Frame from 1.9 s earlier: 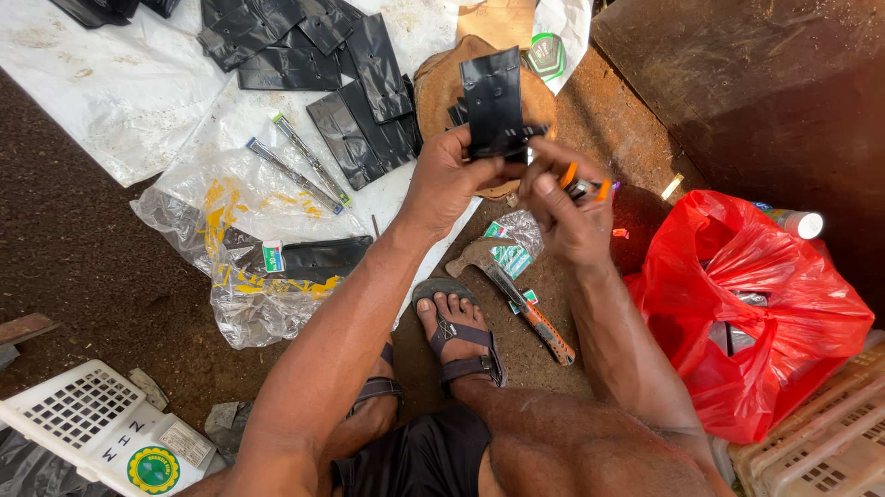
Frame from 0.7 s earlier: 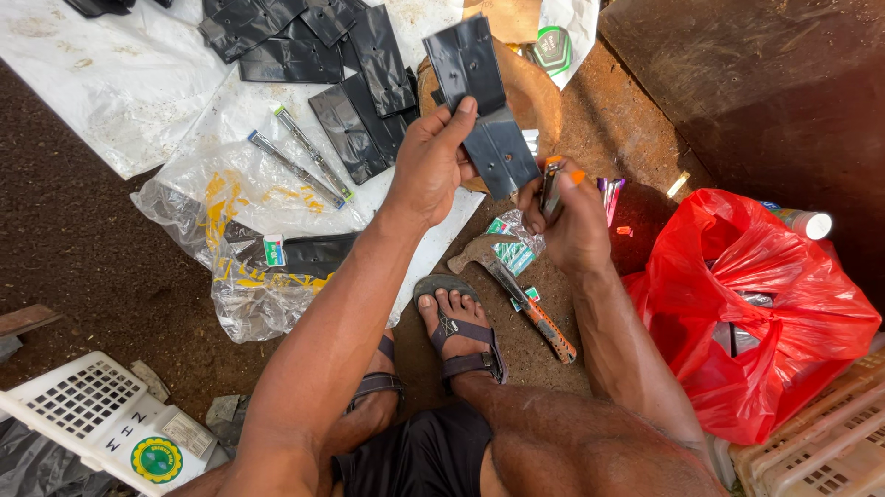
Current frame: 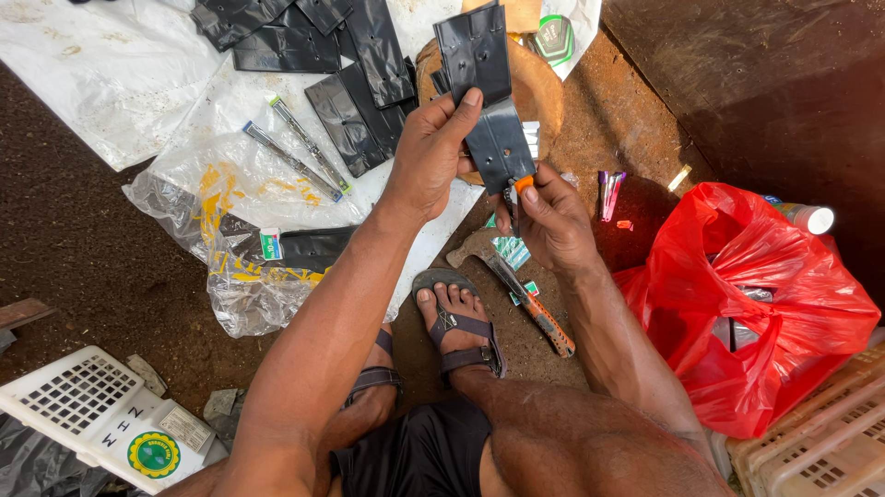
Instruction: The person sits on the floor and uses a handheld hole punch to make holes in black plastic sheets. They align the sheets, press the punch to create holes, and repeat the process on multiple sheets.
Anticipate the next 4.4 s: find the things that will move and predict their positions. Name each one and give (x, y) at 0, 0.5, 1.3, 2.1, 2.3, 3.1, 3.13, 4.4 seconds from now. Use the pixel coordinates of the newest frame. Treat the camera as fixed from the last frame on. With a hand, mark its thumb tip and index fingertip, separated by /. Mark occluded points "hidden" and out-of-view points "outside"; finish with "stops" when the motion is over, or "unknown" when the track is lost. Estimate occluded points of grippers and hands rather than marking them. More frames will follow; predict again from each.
stack of black plastic sheets: (485, 99) (493, 104) (492, 107) (495, 107) (492, 104) (496, 109) (497, 108) (501, 118)
orange-tipped metal hand punch: (517, 199) (522, 194) (540, 188) (541, 185) (532, 196) (512, 199) (512, 199) (592, 176)
left hand: (472, 97)/(491, 116) (479, 103)/(503, 116) (478, 104)/(500, 118) (481, 105)/(502, 122) (477, 100)/(500, 116) (482, 110)/(505, 120) (482, 110)/(504, 121) (490, 120)/(506, 141)
right hand: (527, 189)/(506, 170) (532, 186)/(514, 175) (548, 177)/(526, 167) (551, 182)/(531, 168) (545, 189)/(524, 178) (513, 192)/(507, 181) (518, 198)/(508, 184) (545, 159)/(548, 173)

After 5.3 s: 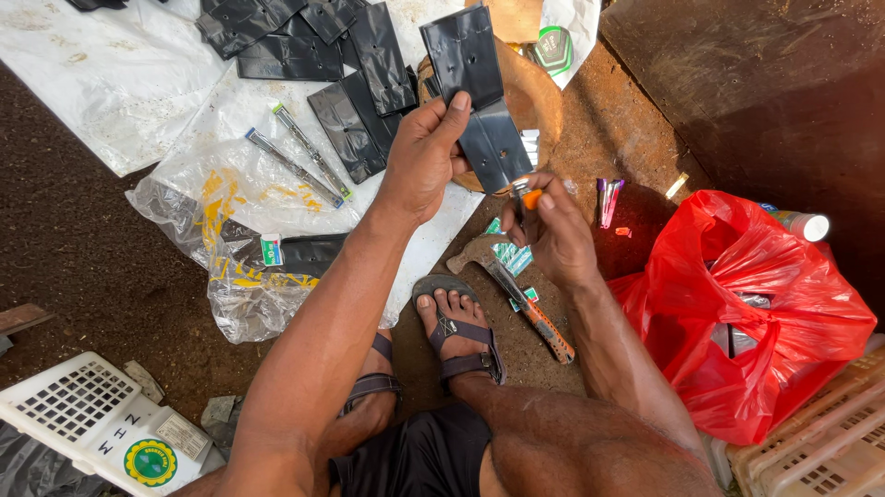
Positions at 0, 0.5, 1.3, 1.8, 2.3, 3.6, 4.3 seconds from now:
stack of black plastic sheets: (477, 102) (491, 112) (495, 117) (493, 116) (497, 116) (498, 119) (491, 118)
orange-tipped metal hand punch: (526, 202) (521, 202) (519, 196) (538, 192) (543, 191) (522, 207) (567, 182)
left hand: (459, 98)/(481, 120) (473, 113)/(499, 126) (481, 114)/(503, 135) (478, 115)/(500, 132) (479, 116)/(504, 134) (486, 122)/(494, 151) (475, 122)/(495, 147)
right hand: (544, 190)/(519, 187) (537, 190)/(508, 180) (529, 181)/(514, 184) (554, 175)/(528, 170) (560, 177)/(533, 172) (532, 203)/(507, 191) (512, 182)/(527, 183)

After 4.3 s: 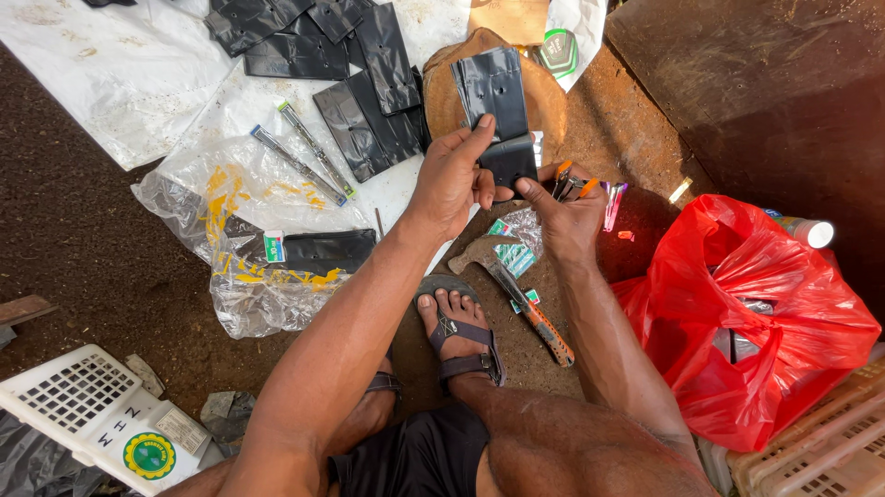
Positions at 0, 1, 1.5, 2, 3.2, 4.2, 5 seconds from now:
stack of black plastic sheets: (498, 119) (474, 99) (483, 110) (488, 113) (490, 114) (498, 116) (498, 118)
orange-tipped metal hand punch: (573, 184) (541, 196) (521, 199) (521, 197) (540, 188) (515, 206) (576, 173)
left hand: (483, 122)/(502, 148) (451, 96)/(483, 107) (463, 103)/(494, 114) (468, 108)/(494, 123) (471, 109)/(499, 120) (478, 115)/(501, 134) (491, 123)/(510, 148)
right hand: (518, 183)/(533, 184) (558, 187)/(530, 177) (531, 191)/(510, 181) (531, 189)/(514, 180) (551, 181)/(530, 173) (525, 199)/(507, 192) (521, 180)/(540, 162)

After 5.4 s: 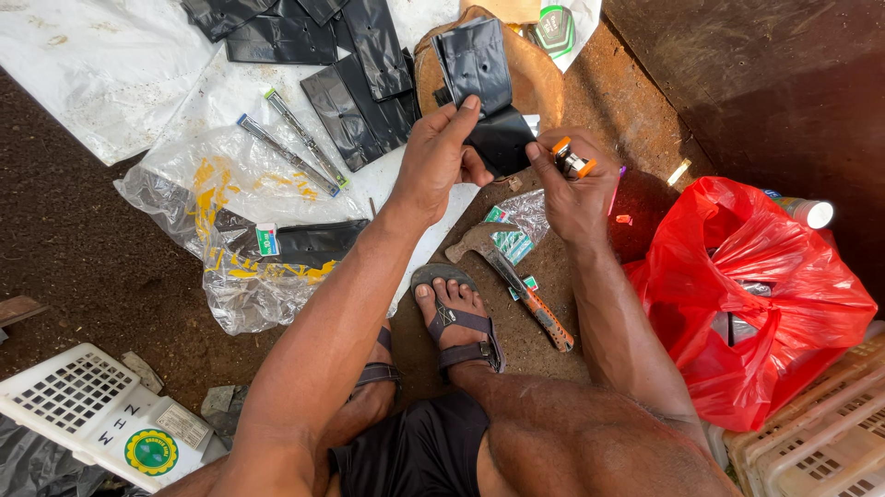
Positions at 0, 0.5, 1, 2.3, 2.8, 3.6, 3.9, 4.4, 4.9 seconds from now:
stack of black plastic sheets: (488, 101) (467, 80) (479, 88) (488, 97) (487, 95) (493, 95) (493, 98) (490, 101) (491, 108)
orange-tipped metal hand punch: (571, 160) (545, 165) (521, 182) (541, 173) (540, 174) (514, 184) (550, 178) (570, 161) (577, 155)
left hand: (470, 102)/(476, 132) (444, 76)/(477, 84) (457, 84)/(487, 97) (466, 94)/(492, 108) (465, 91)/(493, 105) (473, 94)/(497, 112) (476, 105)/(494, 115) (475, 97)/(499, 127) (476, 96)/(497, 127)
right hand: (529, 149)/(535, 158) (561, 163)/(534, 143) (527, 179)/(506, 162) (550, 167)/(528, 153) (549, 172)/(530, 158) (517, 179)/(506, 168) (520, 187)/(515, 160) (510, 163)/(530, 152) (538, 145)/(544, 168)

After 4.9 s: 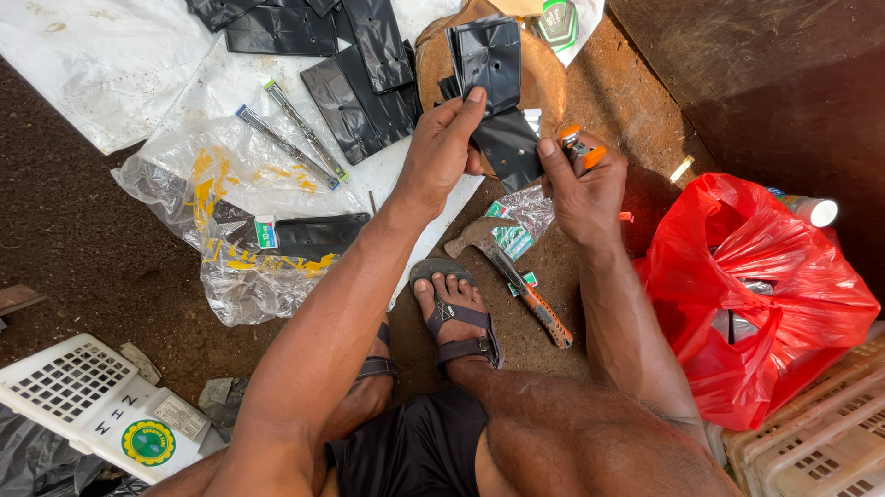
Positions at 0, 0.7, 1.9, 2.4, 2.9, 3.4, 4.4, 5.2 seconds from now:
stack of black plastic sheets: (494, 104) (472, 81) (484, 93) stops
orange-tipped metal hand punch: (579, 152) (516, 179) (535, 167) (533, 164) (525, 181) (510, 180) (569, 152) (582, 140)
left hand: (478, 91)/(499, 123) (445, 67)/(482, 80) (463, 84)/(489, 103) (465, 86)/(489, 109) (464, 82)/(496, 97) (469, 87)/(497, 107) (473, 95)/(492, 121) (471, 89)/(492, 117)
right hand: (540, 141)/(546, 165) (528, 170)/(508, 163) (547, 158)/(522, 153) (542, 152)/(526, 148) (538, 172)/(514, 162) (521, 174)/(504, 166) (511, 151)/(528, 148) (545, 138)/(541, 153)

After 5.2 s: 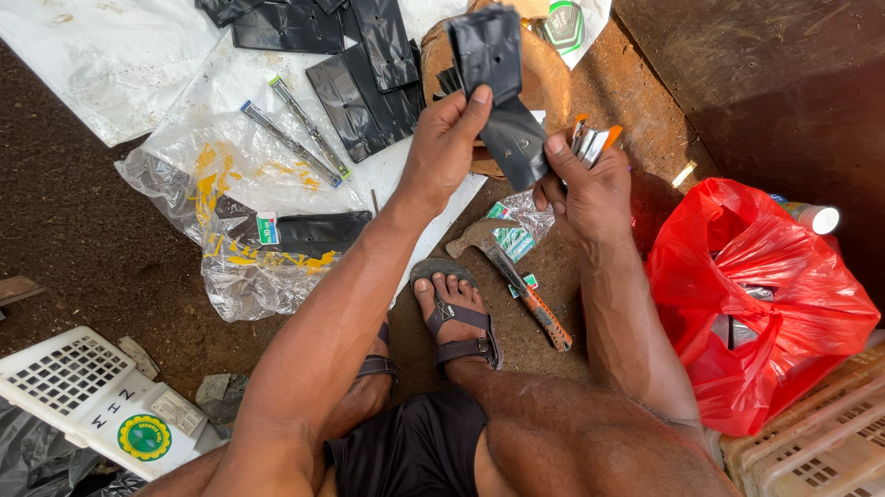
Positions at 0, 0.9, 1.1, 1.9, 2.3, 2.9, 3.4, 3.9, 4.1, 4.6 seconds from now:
orange-tipped metal hand punch: (590, 144) (521, 178) (522, 176) (543, 166) (540, 168) (521, 186) (515, 183) (513, 181) (515, 186) (560, 173)
left hand: (481, 90)/(500, 119) (469, 83)/(491, 105) (469, 83)/(493, 103) (470, 87)/(496, 100) (476, 88)/(500, 107) (472, 86)/(498, 101) (474, 90)/(498, 107) (480, 91)/(498, 114) (475, 97)/(497, 114) (461, 85)/(493, 95)
right hand: (553, 141)/(549, 156) (535, 166)/(511, 156) (535, 163)/(512, 155) (557, 155)/(530, 146) (550, 156)/(536, 153) (535, 174)/(511, 167) (527, 172)/(508, 166) (522, 172)/(513, 163) (527, 175)/(508, 169) (530, 174)/(528, 175)

